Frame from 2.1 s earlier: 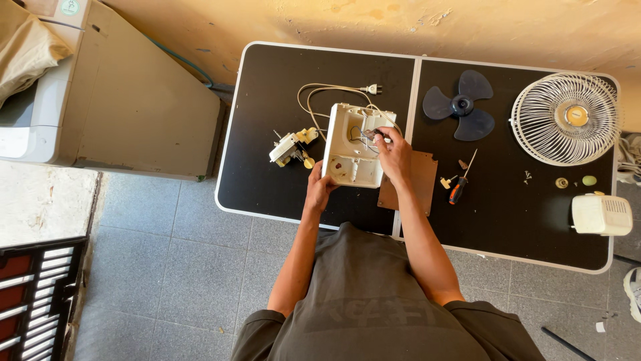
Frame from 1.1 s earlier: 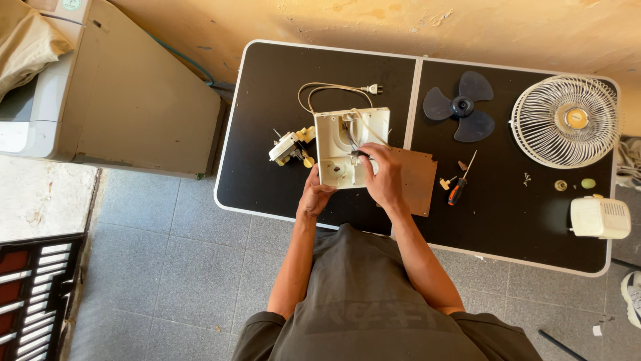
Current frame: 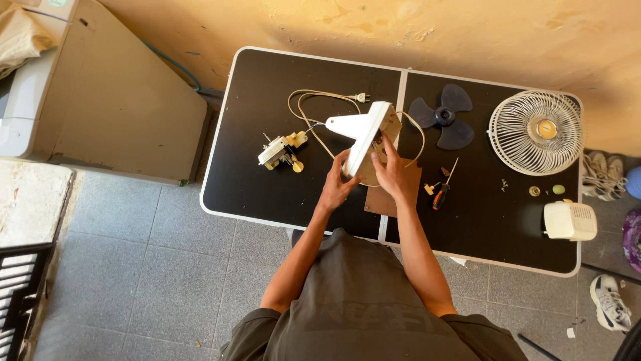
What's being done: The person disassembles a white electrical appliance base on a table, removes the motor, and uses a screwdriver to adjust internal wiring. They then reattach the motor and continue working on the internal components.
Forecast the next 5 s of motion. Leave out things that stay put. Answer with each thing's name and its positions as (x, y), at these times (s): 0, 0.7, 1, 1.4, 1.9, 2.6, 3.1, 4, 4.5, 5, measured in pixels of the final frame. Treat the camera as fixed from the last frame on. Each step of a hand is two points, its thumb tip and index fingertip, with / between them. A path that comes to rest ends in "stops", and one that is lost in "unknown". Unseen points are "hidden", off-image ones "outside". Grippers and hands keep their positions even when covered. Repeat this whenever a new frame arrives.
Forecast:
white plastic fan base: (369, 138) (366, 153) stops
left hand: (362, 178)/(352, 151) (319, 245)/(316, 241) (307, 262)/(303, 256) (290, 289)/(288, 285) (289, 289)/(288, 288) (297, 291)/(296, 287) (298, 292)/(296, 288) (372, 188)/(353, 207) (364, 176)/(352, 197) (355, 166)/(345, 188)
right hand: (373, 154)/(382, 135) (354, 258)/(360, 251) (338, 272)/(343, 267) (330, 293)/(332, 290) (342, 311)/(344, 310) (351, 318)/(351, 315) (353, 317)/(352, 315) (447, 239)/(419, 250) (425, 212)/(406, 229) (400, 186)/(387, 209)

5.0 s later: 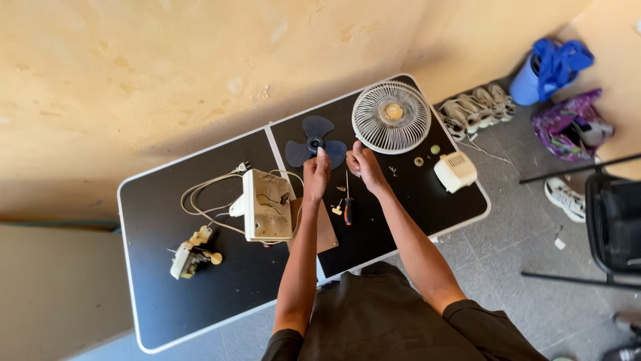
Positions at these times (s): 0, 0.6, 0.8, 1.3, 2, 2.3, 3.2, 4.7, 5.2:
white plastic fan base: (264, 206) (264, 206) (264, 206) (287, 156) (286, 149) (289, 149) (281, 146) (308, 131) (336, 123)
small black wired switch: hidden hidden hidden hidden (298, 144) (294, 132) (285, 124) (328, 132) (332, 130)
left hand: (319, 149)/(322, 172) (321, 145)/(323, 168) (311, 146)/(315, 170) (288, 168)/(277, 160) (281, 166)/(281, 163) (286, 167)/(284, 166) (271, 160)/(275, 159) (304, 145)/(296, 148) (352, 142)/(338, 136)
right hand: (359, 140)/(362, 166) (360, 140)/(362, 165) (356, 136)/(357, 161) (317, 169)/(312, 152) (309, 162)/(306, 151) (302, 148)/(308, 143) (312, 137)/(309, 132) (340, 146)/(338, 140) (363, 147)/(363, 140)

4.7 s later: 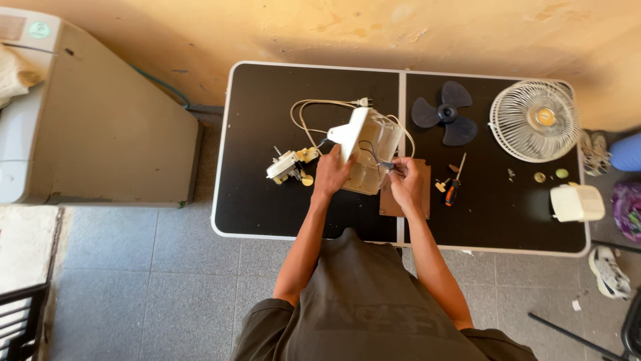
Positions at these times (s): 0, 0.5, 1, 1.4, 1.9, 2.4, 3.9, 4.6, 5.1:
white plastic fan base: (367, 148) (400, 151) (403, 154) (374, 147) stops
small black wired switch: (389, 166) (395, 162) (401, 158) (405, 155) (396, 168) stops
left hand: (354, 155)/(343, 152) (406, 174)/(393, 159) (404, 174)/(394, 149) (356, 159)/(356, 135) (360, 158)/(353, 144) (355, 121)/(353, 116) (356, 89)/(348, 127) (287, 86)/(345, 50) (291, 87)/(349, 53)
right hand: (390, 169)/(391, 163) (411, 175)/(415, 166) (417, 175)/(422, 168) (403, 164)/(405, 157) (405, 169)/(408, 161) (419, 148)/(414, 149) (453, 115)/(436, 150) (514, 124)/(476, 75) (513, 124)/(475, 75)

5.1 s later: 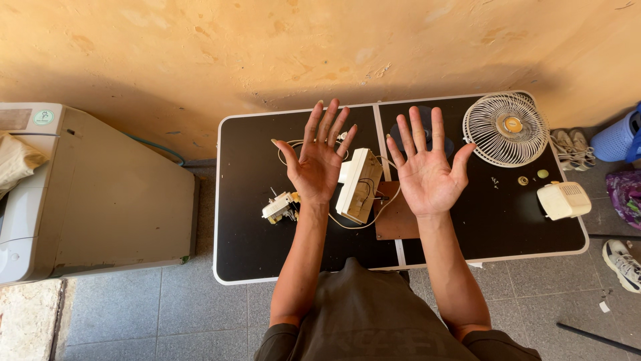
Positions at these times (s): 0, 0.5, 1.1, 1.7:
left hand: (274, 142)/(321, 105) (373, 178)/(361, 126) (369, 180)/(362, 128) (366, 168)/(351, 127)
right hand: (475, 145)/(435, 107) (367, 178)/(384, 130) (360, 178)/(376, 133) (376, 177)/(384, 145)

